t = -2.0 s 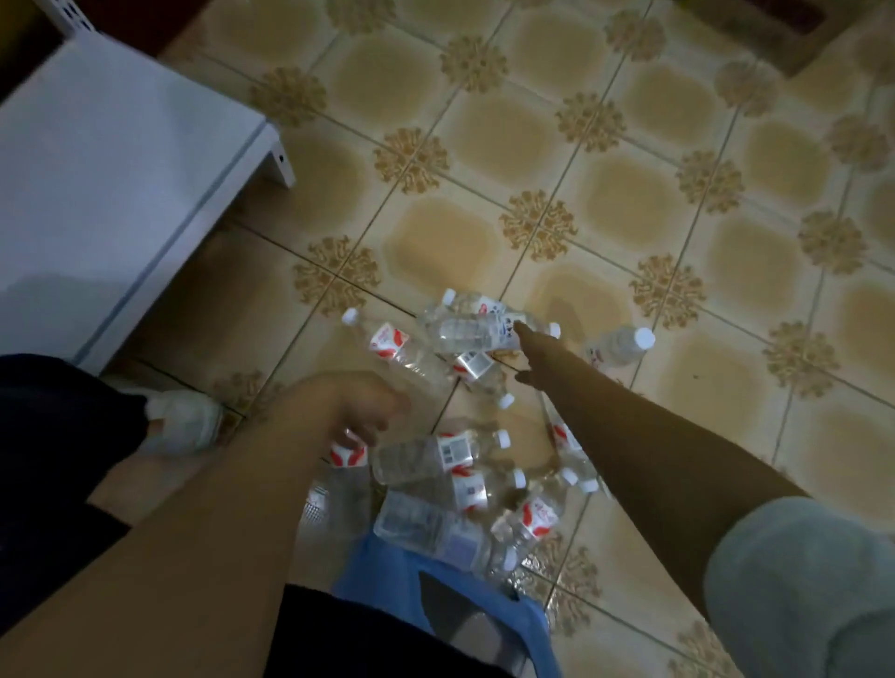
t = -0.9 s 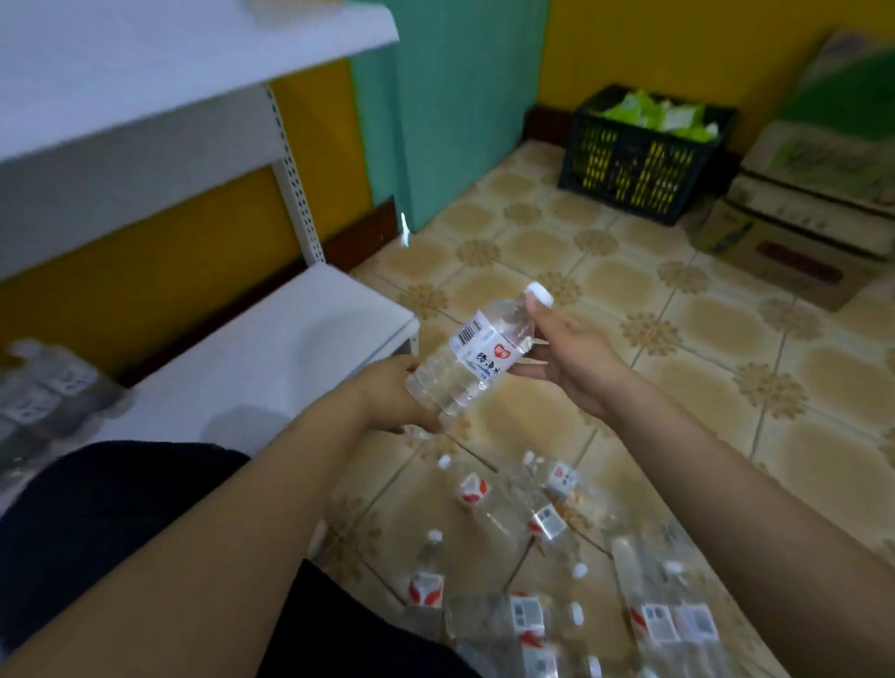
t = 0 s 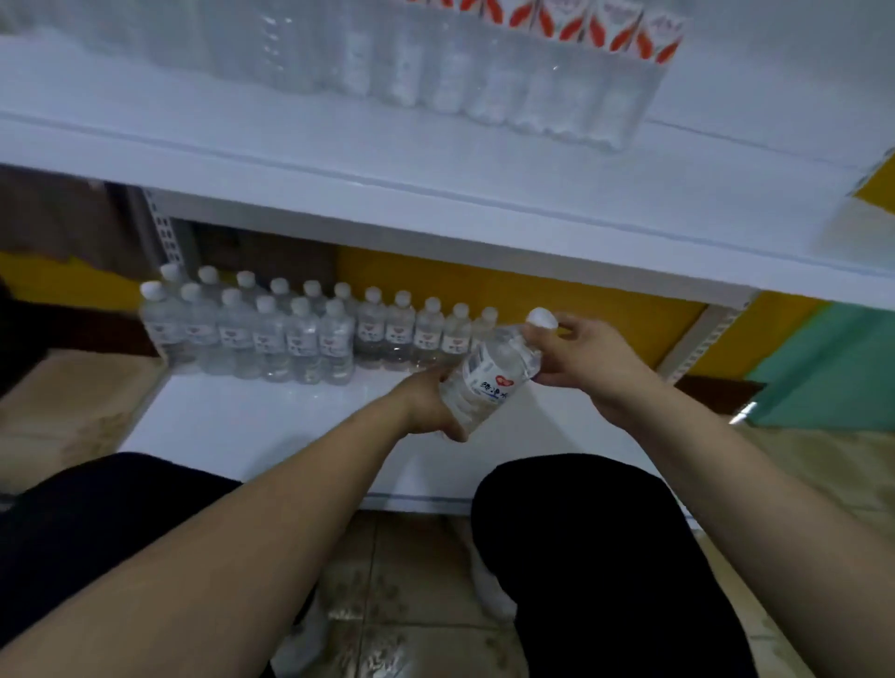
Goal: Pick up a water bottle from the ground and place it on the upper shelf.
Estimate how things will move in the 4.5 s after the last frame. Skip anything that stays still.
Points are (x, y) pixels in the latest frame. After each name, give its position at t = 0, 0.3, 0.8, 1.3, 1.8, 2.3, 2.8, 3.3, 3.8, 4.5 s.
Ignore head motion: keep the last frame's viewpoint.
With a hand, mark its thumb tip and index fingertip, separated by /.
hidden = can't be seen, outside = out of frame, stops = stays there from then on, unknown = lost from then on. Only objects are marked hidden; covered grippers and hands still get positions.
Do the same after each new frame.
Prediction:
water bottle with white heart-logo label: (492, 375) (395, 376) (374, 351) (364, 347) stops
left hand: (464, 441)/(458, 393) (393, 413)/(376, 387) (329, 332)/(335, 291) (322, 331)/(333, 292) (317, 337)/(320, 304) (547, 370)/(535, 349) outside outside outside outside
right hand: (519, 323)/(519, 325) (390, 324)/(395, 323) (368, 318)/(385, 318) (360, 318)/(373, 320) (358, 314)/(382, 311) (548, 263)/(563, 272) outside outside outside outside

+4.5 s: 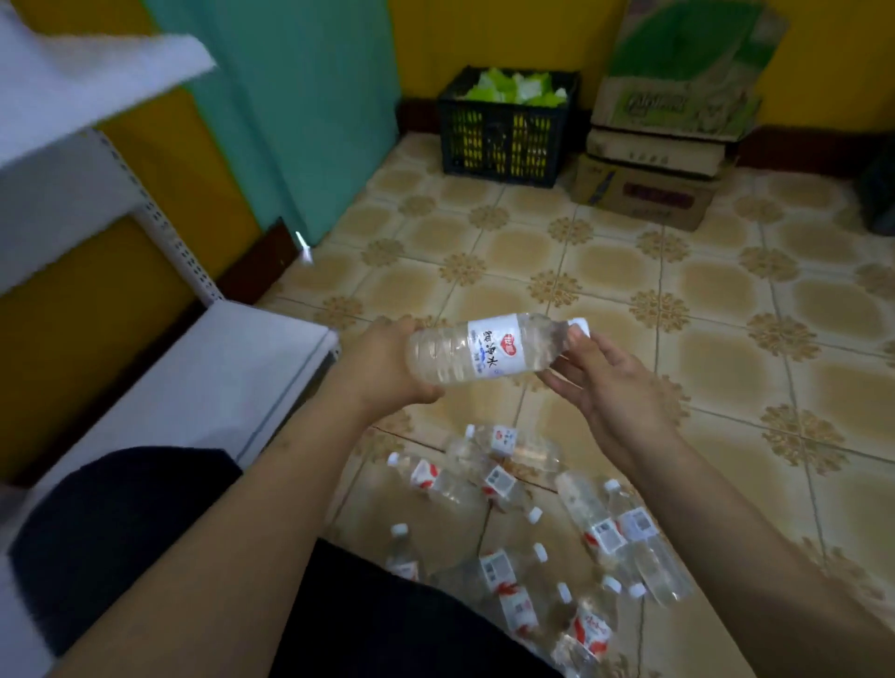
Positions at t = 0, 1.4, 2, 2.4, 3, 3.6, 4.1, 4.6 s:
water bottle with white heart-logo label: (489, 348) outside outside outside outside stops
water bottle with white heart-logo label: (513, 446) (513, 446) (513, 446) (513, 446) (513, 446) (513, 446) (502, 445) (469, 435)
left hand: (449, 399)/(434, 348) outside outside outside (54, 399)/(54, 383) (406, 460)/(402, 462) (404, 468)/(406, 471) (424, 439)/(412, 444)
right hand: (570, 332)/(552, 331) outside outside outside outside (503, 457)/(510, 442) (510, 458)/(513, 431) (468, 465)/(475, 433)

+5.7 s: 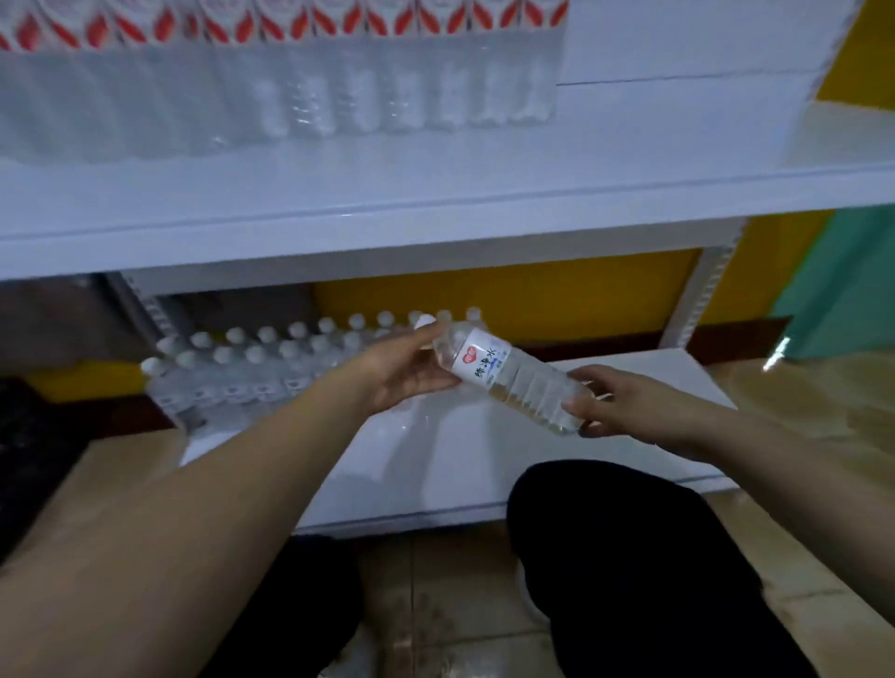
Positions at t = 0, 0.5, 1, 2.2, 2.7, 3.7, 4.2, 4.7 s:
water bottle with white heart-logo label: (503, 373) (422, 362) (416, 362) hidden hidden hidden hidden (417, 369)
left hand: (451, 327)/(457, 336) (422, 319)/(404, 312) (424, 337)/(415, 320) (499, 300)/(480, 300) outside outside outside outside
right hand: (560, 397)/(557, 385) (436, 382)/(440, 376) (428, 371)/(424, 366) (513, 356)/(526, 343) outside outside outside outside

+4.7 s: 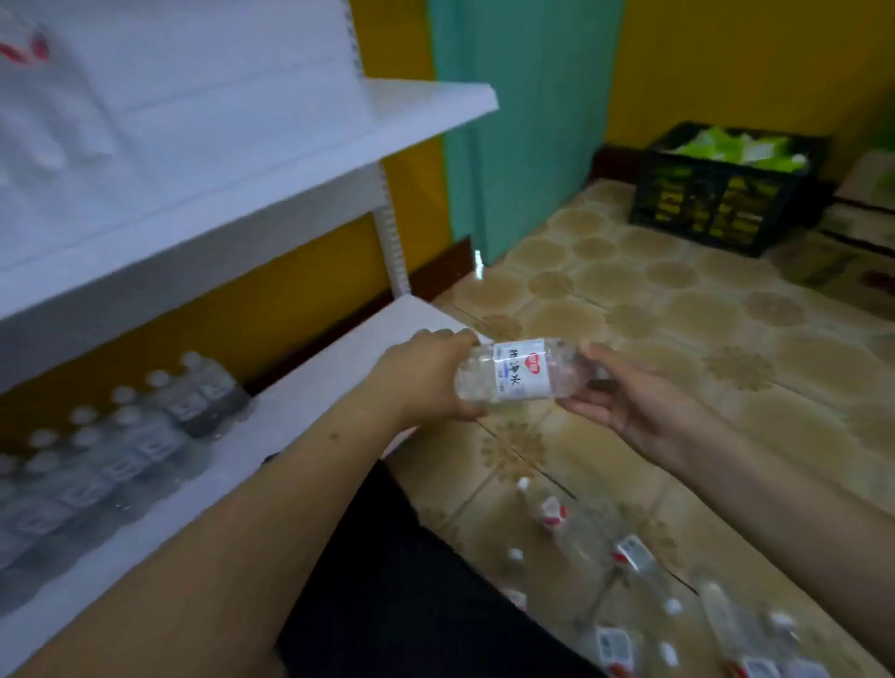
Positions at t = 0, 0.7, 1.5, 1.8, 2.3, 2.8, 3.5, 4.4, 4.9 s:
water bottle with white heart-logo label: (523, 370) (138, 423) (134, 427) (139, 426) (148, 419) stops
water bottle with white heart-logo label: (799, 658) (799, 658) (799, 658) (799, 658) (799, 658) (799, 658) (795, 668) (664, 453) (237, 387)
left hand: (488, 411)/(480, 350) (144, 446)/(119, 406) (110, 440)/(108, 401) (112, 444)/(110, 405) (299, 339)/(289, 328) (672, 480)/(638, 455) (678, 597)/(668, 590) (624, 389)/(611, 402) (235, 352)/(241, 364)
right hand: (577, 351)/(565, 360) (173, 376)/(197, 379) (144, 408)/(161, 386) (155, 408)/(176, 394) (258, 273)/(276, 255) (691, 476)/(703, 460) outside/(801, 677) (650, 496)/(632, 462) (327, 424)/(336, 384)

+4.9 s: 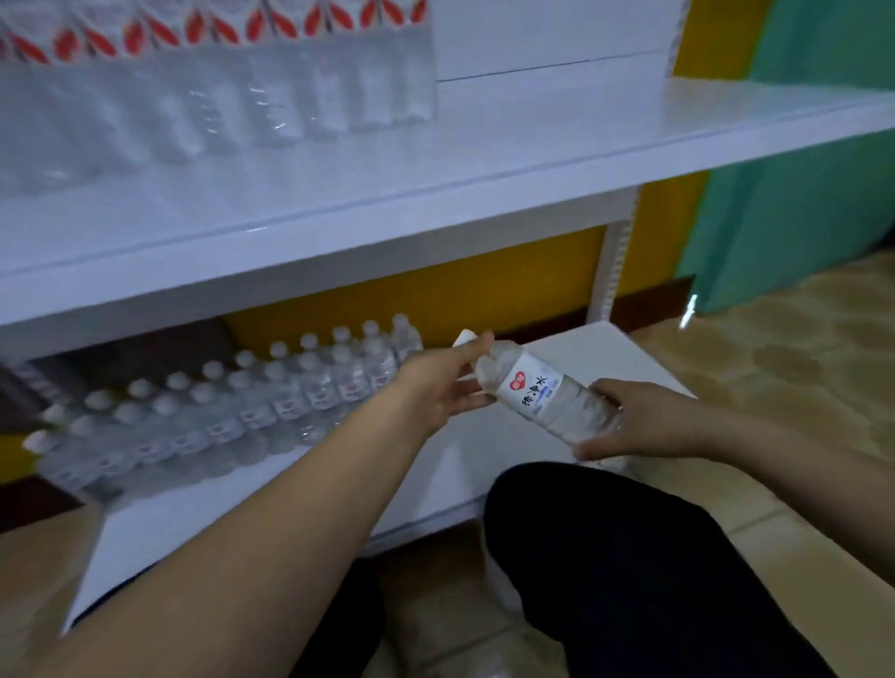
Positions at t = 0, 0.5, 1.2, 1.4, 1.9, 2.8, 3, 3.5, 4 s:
water bottle with white heart-logo label: (540, 391) (404, 352) (394, 358) (396, 356) (399, 356) hidden hidden hidden hidden
left hand: (497, 341)/(491, 354) (427, 320)/(408, 327) (412, 341)/(396, 343) (408, 336)/(398, 324) (407, 336)/(396, 328) (844, 442)/(808, 432) outside outside outside
right hand: (570, 457)/(578, 410) (420, 403)/(438, 384) (410, 399)/(401, 387) (412, 396)/(407, 381) (411, 395)/(417, 372) (842, 606)/(846, 578) outside outside outside

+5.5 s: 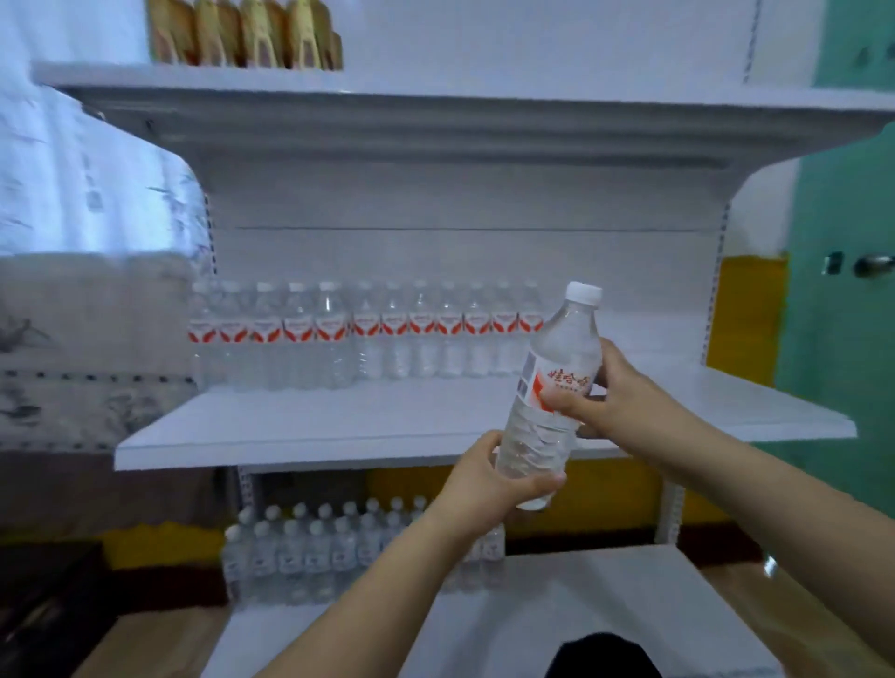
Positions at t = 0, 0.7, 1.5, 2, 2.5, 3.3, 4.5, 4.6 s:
water bottle with red-and-white label: (550, 397) (364, 339) (356, 330) (354, 326) (360, 313) hidden hidden hidden
left hand: (567, 473)/(536, 434) (343, 383)/(330, 334) (331, 375)/(326, 333) (335, 374)/(325, 335) (465, 305)/(455, 292) outside outside outside
right hand: (536, 390)/(559, 337) (348, 355)/(371, 319) (355, 374)/(365, 361) (356, 372)/(369, 361) (464, 393)/(469, 369) outside outside outside

